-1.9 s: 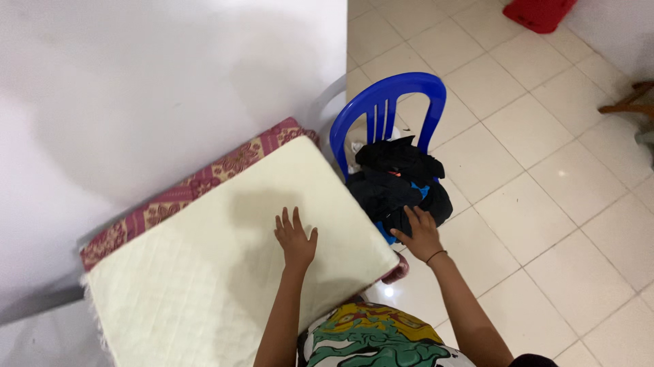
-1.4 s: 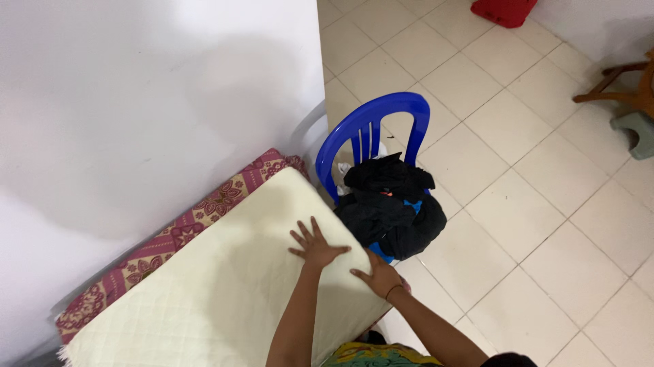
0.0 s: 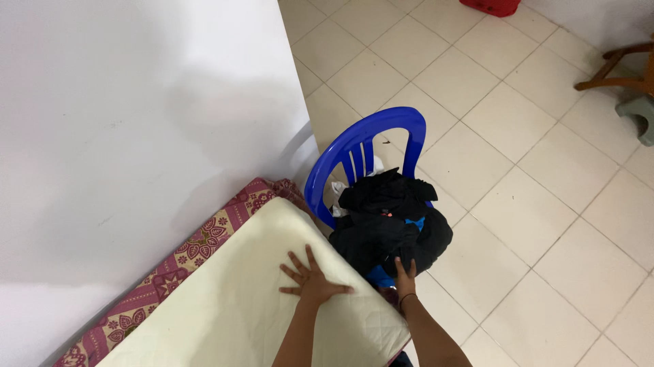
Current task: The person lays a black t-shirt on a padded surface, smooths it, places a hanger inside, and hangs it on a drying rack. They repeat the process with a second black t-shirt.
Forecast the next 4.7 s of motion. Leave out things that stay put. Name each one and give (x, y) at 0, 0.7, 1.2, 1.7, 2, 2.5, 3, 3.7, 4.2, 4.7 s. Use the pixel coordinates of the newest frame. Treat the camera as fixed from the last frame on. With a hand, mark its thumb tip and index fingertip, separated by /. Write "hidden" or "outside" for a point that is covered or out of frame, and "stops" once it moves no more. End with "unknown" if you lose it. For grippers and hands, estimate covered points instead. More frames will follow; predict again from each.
black Dream Theater t-shirt: (372, 240) (372, 240) (369, 239) (370, 238) (368, 241) (333, 253) (249, 325) (234, 330) (230, 331) (235, 349)
left hand: (353, 291)/(304, 246) (357, 289)/(305, 246) (357, 289)/(304, 245) (354, 288)/(302, 243) (354, 288)/(304, 245) (348, 291)/(329, 271) outside/(192, 340) (277, 361)/(258, 361) outside outside
right hand: (397, 252)/(415, 253) (380, 238)/(400, 232) (384, 243)/(401, 228) (388, 243)/(393, 237) (386, 240)/(391, 233) (322, 294)/(317, 296) outside/(269, 336) (328, 338)/(317, 318) (315, 298)/(320, 267) (322, 286)/(326, 280)

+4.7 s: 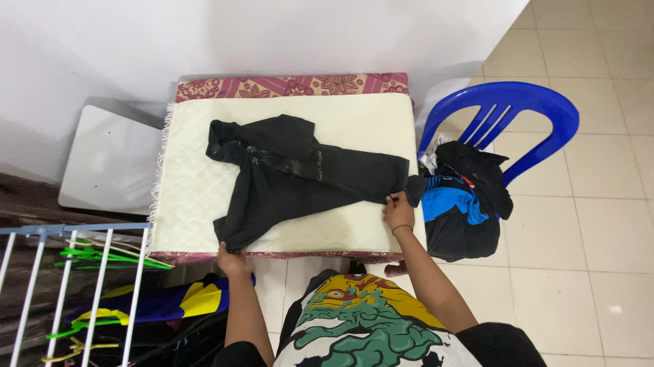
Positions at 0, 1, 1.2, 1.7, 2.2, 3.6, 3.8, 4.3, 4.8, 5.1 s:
black Dream Theater t-shirt: (299, 177) (315, 182) (314, 186) (324, 186) (328, 183) (302, 166) (310, 136) (318, 138) (322, 137) (316, 137)
left hand: (219, 239)/(224, 233) (211, 229)/(218, 228) (259, 238)/(233, 246) (353, 364)/outside (336, 317)/(338, 317) (151, 175)/(143, 173) (145, 134)/(136, 135) (270, 198)/(258, 201) (298, 198)/(297, 200) (255, 197)/(256, 198)
right hand: (386, 198)/(390, 198) (439, 192)/(439, 195) (420, 210)/(421, 211) (420, 221)/(420, 221) (420, 223)/(423, 223) (431, 62)/(424, 66) (428, 32)/(429, 31) (378, 187)/(385, 171) (383, 175)/(388, 173) (404, 185)/(401, 180)

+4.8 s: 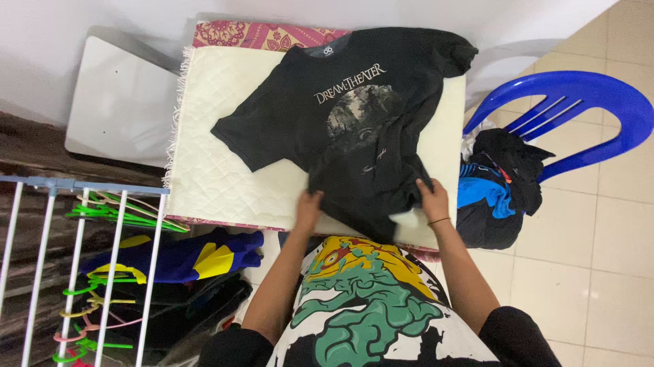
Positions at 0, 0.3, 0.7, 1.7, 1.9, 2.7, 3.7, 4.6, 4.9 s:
black Dream Theater t-shirt: (358, 127) (353, 130) (346, 127) (353, 141) (354, 143) (351, 143) (355, 149) (348, 132) (345, 130)
left hand: (320, 190)/(318, 191) (277, 188)/(277, 187) (306, 199)/(294, 197) (284, 213)/(282, 207) (290, 240)/(285, 227) (265, 231)/(261, 236) (271, 195)/(264, 191) (188, 96)/(171, 86) (188, 93)/(156, 84)
right hand: (418, 179)/(423, 176) (440, 195)/(437, 188) (432, 209)/(432, 203) (452, 220)/(448, 215) (449, 231)/(448, 230) (453, 241)/(447, 237) (472, 226)/(472, 223) (394, 154)/(398, 144) (393, 151)/(398, 141)

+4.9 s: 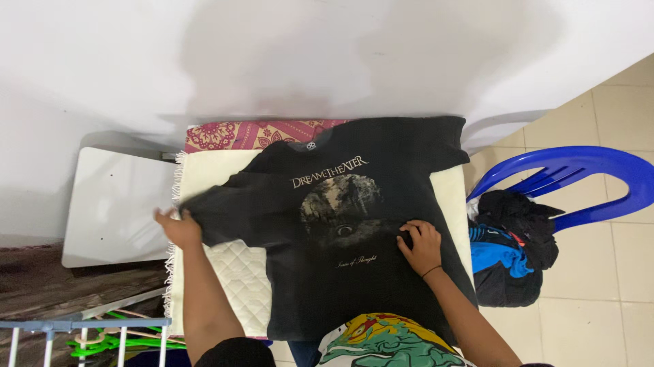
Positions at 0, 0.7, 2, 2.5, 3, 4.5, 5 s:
black Dream Theater t-shirt: (347, 224) (347, 231) (340, 233) (349, 232) (354, 244) (360, 240) (360, 240)
left hand: (187, 209)/(156, 206) (285, 162)/(276, 148) (230, 263)/(212, 261) (291, 286)/(282, 290) (296, 312)/(286, 309) (337, 309)/(305, 286) (335, 311)/(298, 286)
right hand: (399, 239)/(403, 229) (351, 130)/(358, 119) (446, 175)/(464, 159) (439, 269)/(451, 256) (464, 288)/(464, 290) (416, 272)/(427, 251) (434, 261)/(448, 237)

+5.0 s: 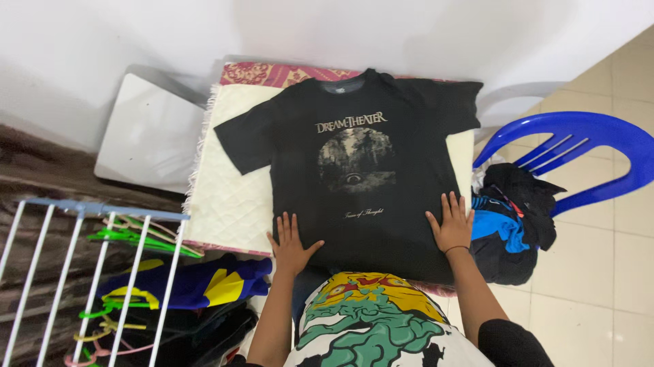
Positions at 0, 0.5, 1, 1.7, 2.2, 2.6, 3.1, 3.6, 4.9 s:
black Dream Theater t-shirt: (358, 175) (358, 175) (354, 181) (351, 186) (339, 178) (345, 169) (348, 176) (344, 175) (353, 181)
left hand: (322, 243)/(291, 214) (316, 236)/(287, 211) (272, 192)/(268, 193) (265, 201)/(261, 205) (272, 173)/(251, 162) (361, 74)/(356, 72) (351, 88)/(347, 70) (253, 175)/(235, 170) (292, 231)/(279, 224)
right hand: (427, 213)/(444, 193) (429, 207)/(452, 192) (438, 165)/(442, 166) (464, 122)/(488, 117) (448, 95)/(458, 98) (466, 87)/(483, 85) (464, 106)/(492, 104) (464, 133)/(487, 110) (451, 242)/(469, 239)

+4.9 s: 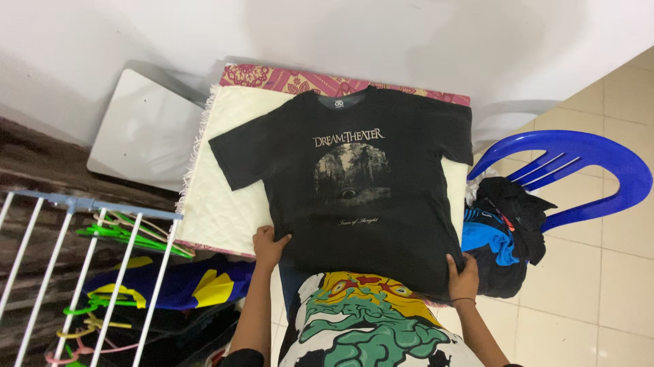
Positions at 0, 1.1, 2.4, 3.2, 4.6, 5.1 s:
left hand: (290, 236)/(277, 228) (281, 256)/(271, 256) (331, 117)/(312, 95) (309, 196)/(290, 178) (302, 237)/(283, 221) (279, 258)/(256, 243)
right hand: (448, 251)/(465, 249) (460, 269)/(472, 270) (374, 110)/(389, 92) (368, 185)/(372, 168) (427, 233)/(440, 215) (391, 222)/(402, 203)

